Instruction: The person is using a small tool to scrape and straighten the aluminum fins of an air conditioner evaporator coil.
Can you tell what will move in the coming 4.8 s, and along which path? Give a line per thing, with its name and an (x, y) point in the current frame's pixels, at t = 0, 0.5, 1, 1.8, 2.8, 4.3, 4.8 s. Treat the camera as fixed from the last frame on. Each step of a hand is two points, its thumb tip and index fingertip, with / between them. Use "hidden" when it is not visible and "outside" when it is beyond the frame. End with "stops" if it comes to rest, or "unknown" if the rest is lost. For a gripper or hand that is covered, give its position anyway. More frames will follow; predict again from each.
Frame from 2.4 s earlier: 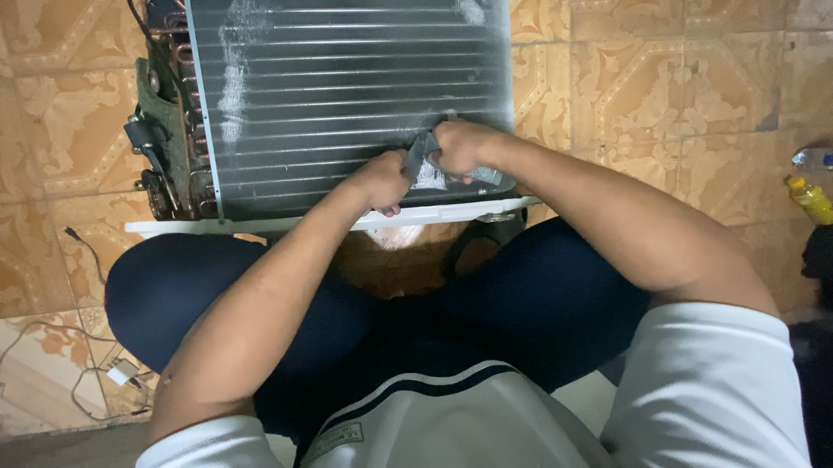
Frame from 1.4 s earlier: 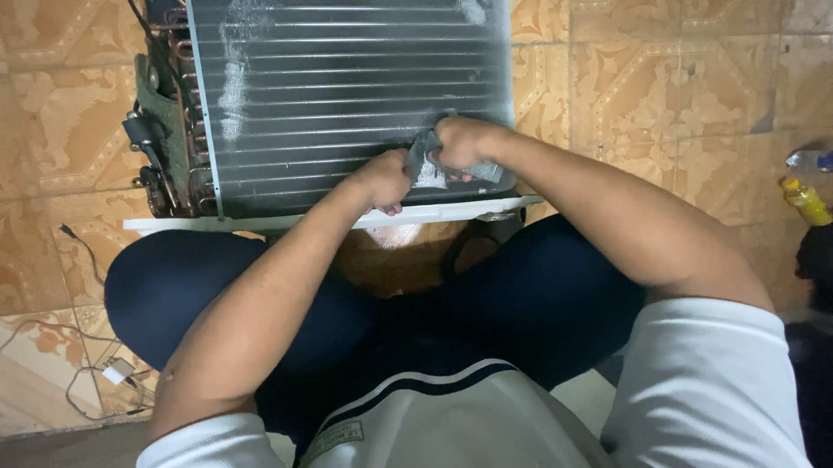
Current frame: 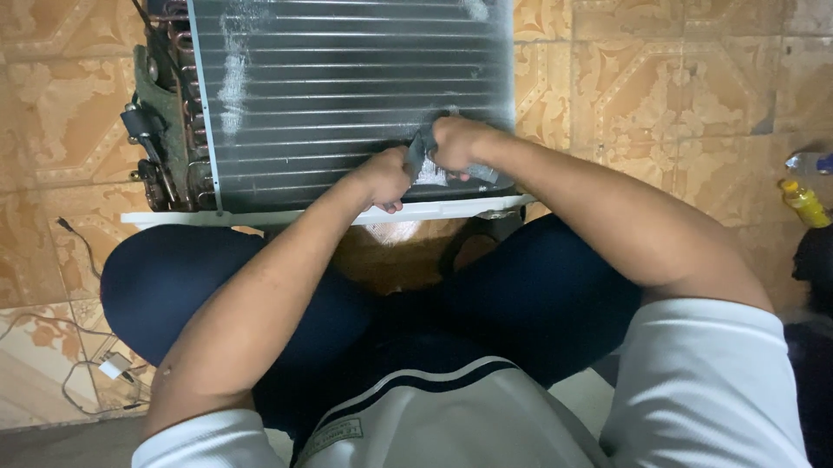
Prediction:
gray metal fin scraper: (415, 156) (416, 156) (414, 157) (415, 157) (401, 145) (410, 145) (411, 153)
left hand: (405, 176)/(405, 161) (406, 179)/(406, 164) (404, 174)/(404, 161) (411, 172)/(414, 163) (392, 161)/(396, 147) (404, 158)/(407, 148) (400, 170)/(403, 161)
right hand: (439, 158)/(444, 165) (440, 158)/(450, 165) (438, 162)/(443, 168) (435, 164)/(447, 172) (439, 143)/(456, 153) (437, 142)/(449, 153) (442, 159)/(450, 171)

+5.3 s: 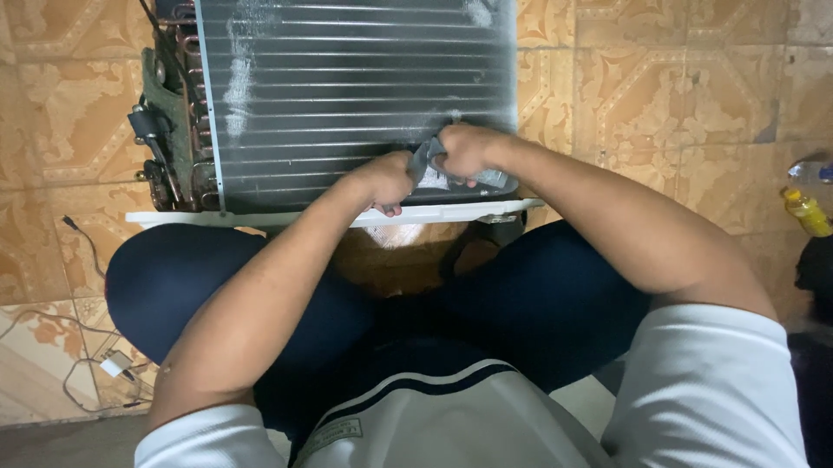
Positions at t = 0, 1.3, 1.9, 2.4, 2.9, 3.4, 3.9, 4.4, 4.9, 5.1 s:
gray metal fin scraper: (418, 161) (400, 148) (382, 166) (391, 168) (400, 169) (409, 171) (396, 165) (383, 141) (391, 163) (397, 175)
gray metal fin scraper: (437, 148) (437, 141) (453, 135) (440, 141) (444, 140) (431, 142) (435, 144) (429, 139) (455, 136) (446, 156)
left hand: (408, 181)/(412, 169) (388, 173)/(392, 153) (362, 190)/(368, 180) (358, 188)/(364, 180) (374, 185)/(381, 175) (381, 191)/(388, 174) (374, 183)/(379, 171) (328, 174)/(352, 153) (353, 180)/(373, 168) (365, 183)/(379, 177)
right hand: (443, 166)/(453, 178) (448, 159)/(460, 166) (465, 155)/(476, 164) (446, 157)/(462, 166) (451, 154)/(462, 162) (435, 157)/(451, 167) (445, 158)/(462, 170) (469, 164)/(437, 136) (476, 159)/(471, 143) (465, 170)/(462, 168)

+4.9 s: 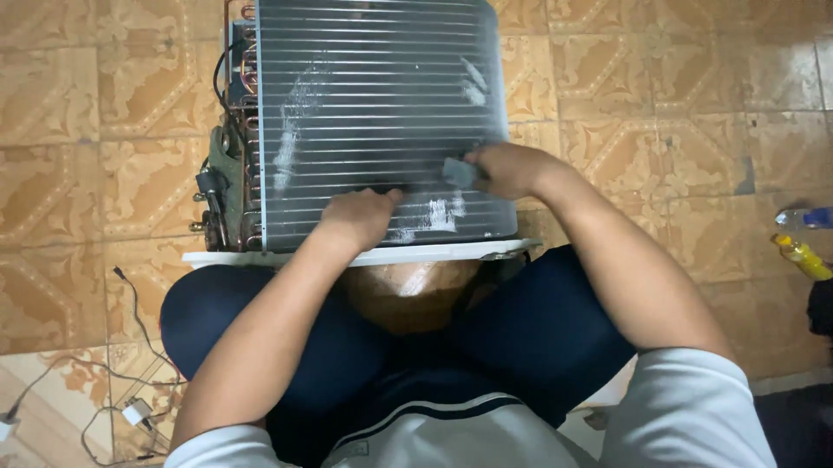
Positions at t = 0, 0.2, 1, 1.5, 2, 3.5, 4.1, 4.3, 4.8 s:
gray metal fin scraper: (406, 195) (411, 206) (407, 193) (385, 190) (420, 196) (442, 211) stops
gray metal fin scraper: (458, 172) (453, 191) (456, 186) (466, 174) (462, 186) (461, 196) (455, 198) stops
left hand: (375, 209)/(392, 201) (385, 213)/(396, 210) (381, 207)/(391, 199) (353, 206)/(364, 193) (392, 211)/(405, 196) (435, 219)/(431, 220) (439, 221)/(429, 232) stops
right hand: (476, 188)/(472, 178) (469, 202)/(467, 202) (469, 200)/(468, 193) (489, 185)/(476, 174) (485, 209)/(473, 189) (480, 207)/(484, 212) stops

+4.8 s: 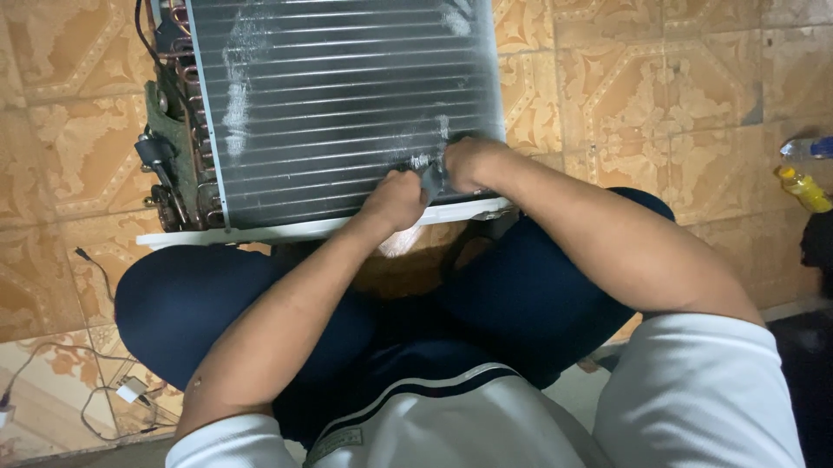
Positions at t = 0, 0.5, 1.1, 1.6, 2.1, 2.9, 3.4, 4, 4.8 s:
gray metal fin scraper: (442, 168) (441, 166) (445, 168) (442, 164) (451, 159) (444, 168) (444, 168) (450, 152) (444, 164)
left hand: (422, 195)/(416, 207) (418, 195)/(417, 204) (424, 186)/(426, 180) (422, 182)/(422, 175) (408, 185)/(408, 183) (415, 188)/(411, 191) (426, 186)/(429, 184) (412, 180)/(410, 176) (407, 181)/(409, 184)
right hand: (474, 179)/(475, 186) (470, 181)/(470, 186) (454, 181)/(468, 184) (457, 179)/(451, 161) (481, 176)/(478, 176) (473, 180)/(482, 191) (457, 180)/(466, 190) (472, 163)/(468, 158) (481, 180)/(480, 186)

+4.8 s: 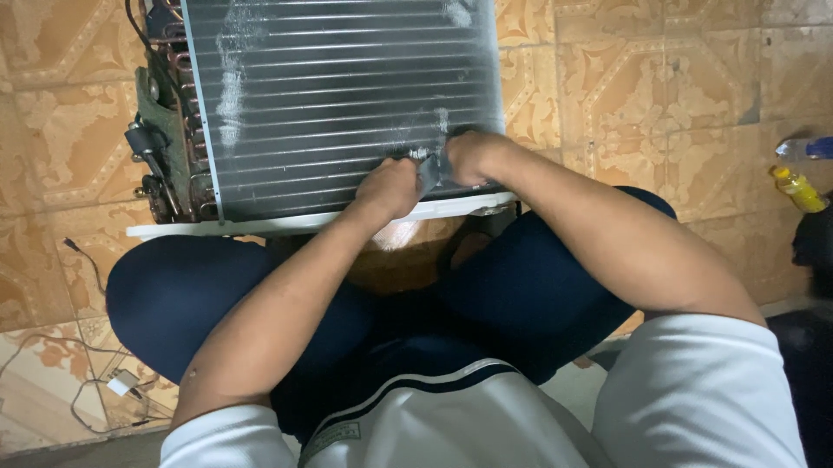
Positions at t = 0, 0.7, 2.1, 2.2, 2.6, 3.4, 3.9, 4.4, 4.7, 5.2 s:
gray metal fin scraper: (426, 175) (427, 172) (428, 169) (428, 166) (429, 172) (431, 157) (420, 172) stops
gray metal fin scraper: (444, 164) (443, 160) (444, 158) (444, 157) (442, 161) (450, 145) (449, 154) stops
left hand: (407, 181)/(409, 184) (407, 181)/(410, 184) (409, 180)/(413, 184) (412, 176)/(412, 182) (411, 182)/(412, 186) (416, 159)/(419, 152) (403, 177)/(403, 173) (404, 179)/(405, 175) stops
right hand: (481, 179)/(479, 186) (473, 173)/(477, 183) (473, 172)/(477, 182) (472, 171)/(475, 178) (473, 171)/(476, 181) (468, 163)/(455, 146) (479, 166)/(476, 167) (471, 164)/(473, 170) stops

